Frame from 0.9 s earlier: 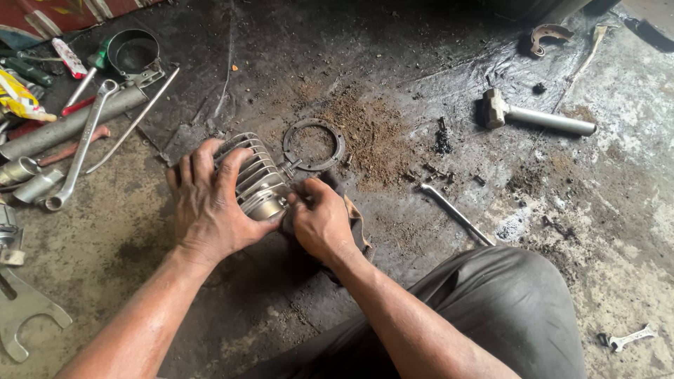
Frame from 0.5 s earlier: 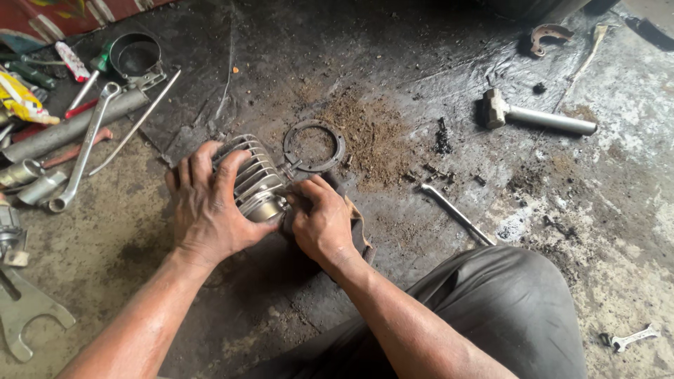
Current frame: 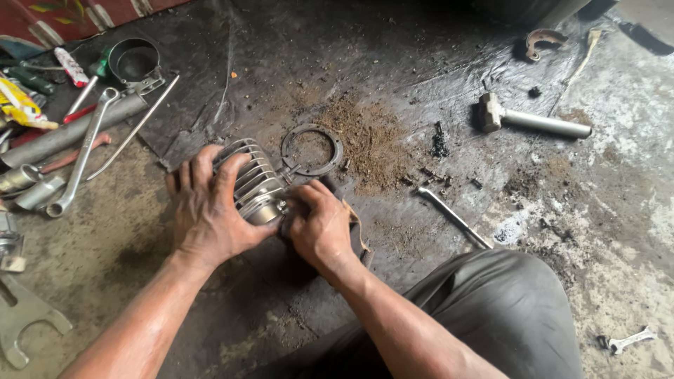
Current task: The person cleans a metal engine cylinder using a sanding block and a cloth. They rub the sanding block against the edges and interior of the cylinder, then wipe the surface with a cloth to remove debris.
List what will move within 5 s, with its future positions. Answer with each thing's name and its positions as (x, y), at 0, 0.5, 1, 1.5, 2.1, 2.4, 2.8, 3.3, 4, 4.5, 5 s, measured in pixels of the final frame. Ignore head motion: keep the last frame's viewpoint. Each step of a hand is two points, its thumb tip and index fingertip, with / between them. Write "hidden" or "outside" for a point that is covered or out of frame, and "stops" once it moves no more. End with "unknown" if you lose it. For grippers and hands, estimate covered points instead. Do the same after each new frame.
left hand: (275, 221)/(245, 152) (273, 221)/(242, 151) (275, 219)/(244, 150) (273, 221)/(243, 153) (272, 222)/(244, 155) (270, 224)/(241, 159) (270, 225)/(237, 161) (261, 229)/(230, 160) stops

